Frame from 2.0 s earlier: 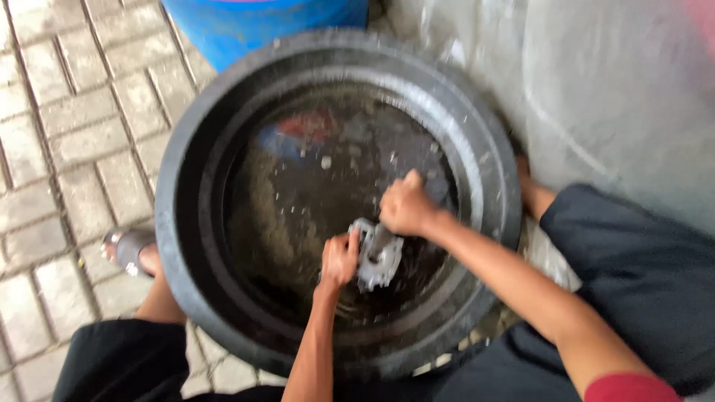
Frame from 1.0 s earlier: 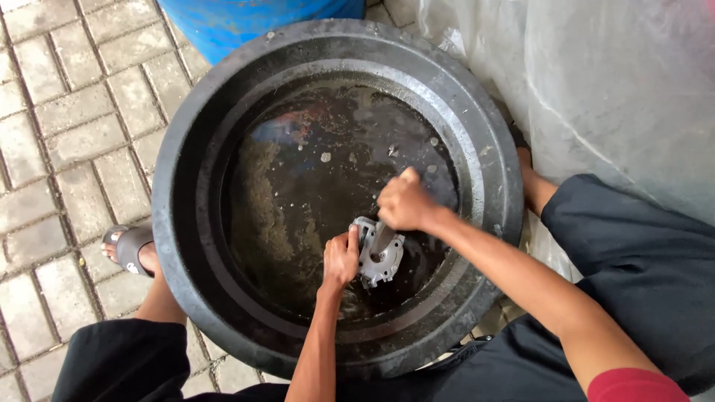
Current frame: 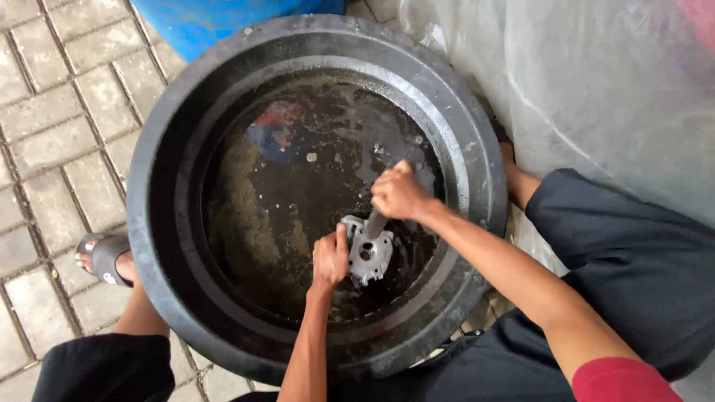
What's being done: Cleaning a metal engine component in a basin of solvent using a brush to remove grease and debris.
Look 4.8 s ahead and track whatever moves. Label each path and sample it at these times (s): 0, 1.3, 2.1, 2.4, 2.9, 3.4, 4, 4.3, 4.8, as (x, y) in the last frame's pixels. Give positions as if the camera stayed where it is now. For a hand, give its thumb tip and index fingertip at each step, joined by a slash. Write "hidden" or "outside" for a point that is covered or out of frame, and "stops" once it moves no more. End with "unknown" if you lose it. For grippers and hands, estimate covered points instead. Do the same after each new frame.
wire brush with wooden handle: (381, 213) (376, 225) (390, 216) (388, 228) (374, 250) (390, 219) (378, 244) (376, 247) (390, 222)
right hand: (377, 198)/(385, 204) (369, 207)/(379, 210) (388, 199)/(398, 208) (382, 212)/(392, 217) (366, 233)/(374, 238) (388, 204)/(397, 209) (374, 221)/(384, 226) (371, 228)/(379, 234) (391, 204)/(400, 213)

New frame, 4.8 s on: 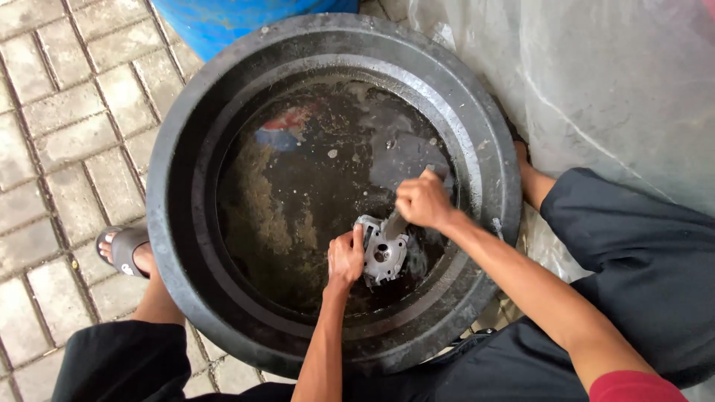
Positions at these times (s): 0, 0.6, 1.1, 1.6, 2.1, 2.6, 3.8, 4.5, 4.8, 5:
wire brush with wooden handle: (401, 216) (393, 235) (387, 239) (395, 227) (391, 232) (393, 235) hidden (413, 205) (425, 215) (421, 220)
right hand: (402, 197)/(411, 207) (389, 216)/(398, 222) (382, 222)/(394, 229) (392, 209)/(402, 215) (388, 215)/(397, 220) (387, 217)/(396, 221) (414, 157)/(424, 174) (406, 217)/(400, 206) (416, 218)/(418, 212) (401, 228)/(399, 219)

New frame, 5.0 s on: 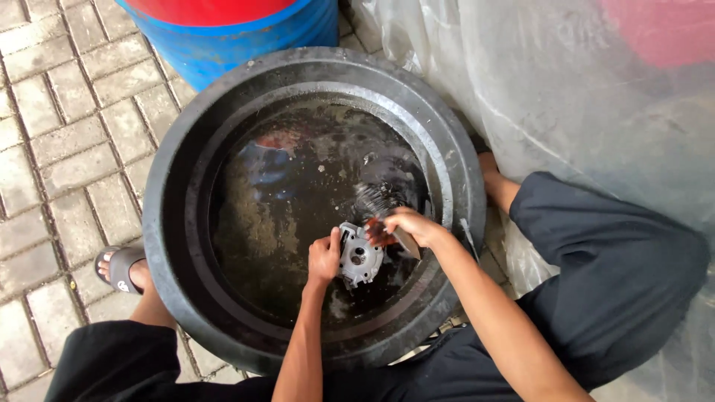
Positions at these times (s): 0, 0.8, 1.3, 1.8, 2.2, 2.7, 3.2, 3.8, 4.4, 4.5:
wire brush with wooden handle: (393, 226) (385, 227) (394, 225) (402, 223) (396, 233) (391, 224) (393, 228) (393, 219) (398, 222) (405, 216)
left hand: (336, 229)/(335, 258) (337, 231)/(339, 249) (334, 234)/(333, 244) (368, 259)/(336, 237) (344, 237)/(336, 234) (347, 233)/(339, 235) (341, 239)/(341, 237) (341, 242)/(340, 236) (347, 237)/(341, 239) (348, 238)/(342, 239)
right hand: (375, 234)/(373, 227) (378, 240)/(363, 226) (391, 232)/(374, 226) (399, 229)/(397, 224) (389, 241)/(389, 231) (389, 232)/(378, 223) (390, 234)/(376, 226) (391, 227)/(375, 216) (392, 228)/(384, 219) (398, 222)/(399, 213)

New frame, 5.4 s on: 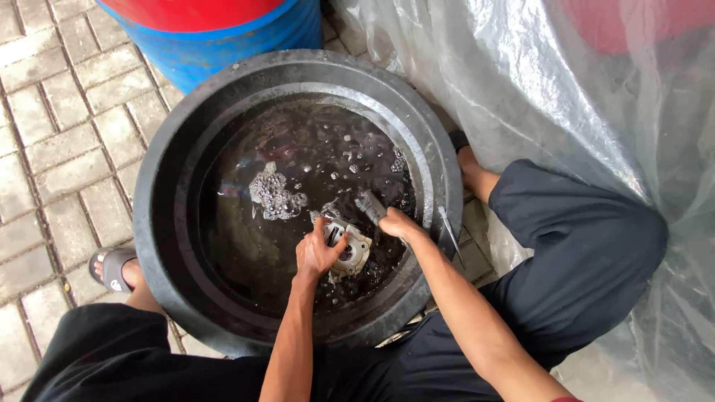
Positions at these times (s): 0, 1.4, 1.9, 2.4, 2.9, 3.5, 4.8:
wire brush with wooden handle: (382, 218) (372, 214) (360, 219) (349, 228) (344, 221) (333, 210) (336, 210)
left hand: (348, 236)/(331, 227) (327, 217)/(327, 225) (325, 218)/(329, 246) (327, 215)/(333, 241) (322, 210)/(327, 234) stops
right hand: (380, 230)/(380, 224) (371, 223)/(364, 215) (358, 218)/(359, 207) (352, 240)/(340, 213) (351, 230)/(338, 207) (334, 222)/(324, 198) (339, 222)/(328, 200)

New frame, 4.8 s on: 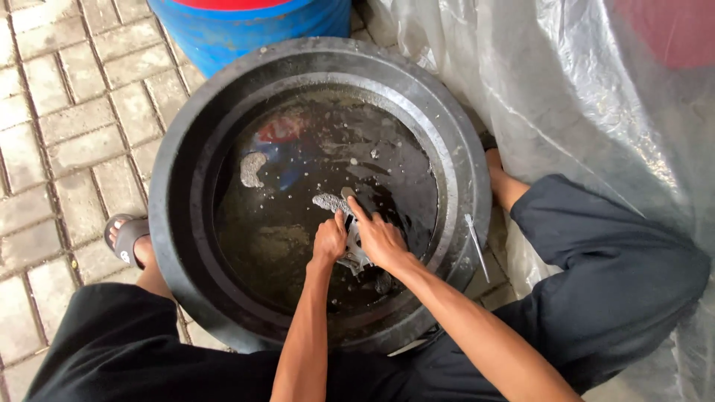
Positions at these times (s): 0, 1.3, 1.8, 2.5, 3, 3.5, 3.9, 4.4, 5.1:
wire brush with wooden handle: (357, 212) (360, 208) (363, 215) (378, 213) (363, 207) (366, 203) (363, 201) (363, 204) (371, 216)
right hand: (360, 226)/(350, 201) (362, 223)/(354, 195) (365, 224)/(359, 198) (383, 234)/(380, 208) (369, 227)/(360, 198) (371, 225)/(364, 195) (368, 220)/(358, 193) (368, 216)/(360, 192) (378, 234)/(371, 207)

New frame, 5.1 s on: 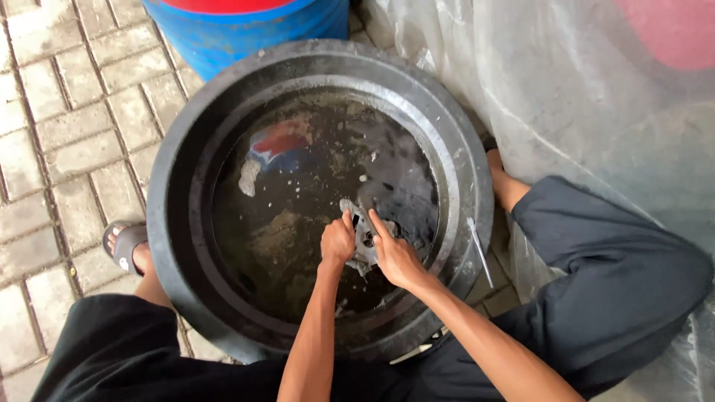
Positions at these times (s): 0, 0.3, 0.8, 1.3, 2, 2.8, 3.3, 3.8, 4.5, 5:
wire brush with wooden handle: (372, 221) (365, 213) (367, 213) (377, 223) (364, 205) (383, 238) (423, 241) (416, 234) stops
left hand: (350, 212)/(351, 236) (348, 213)/(352, 238) (353, 214)/(352, 238) (355, 213)/(354, 237) (357, 214)/(352, 236) (354, 211)/(352, 234) (354, 213)/(353, 235) (354, 217)/(355, 235) (385, 232)/(353, 228) (377, 228)/(352, 228)
right hand: (380, 240)/(372, 212) (369, 229)/(363, 203) (376, 237)/(370, 209) (383, 244)/(376, 215) (369, 221)/(360, 196) (391, 263)/(378, 235) (423, 234)/(414, 236) (418, 230)/(398, 230) stops

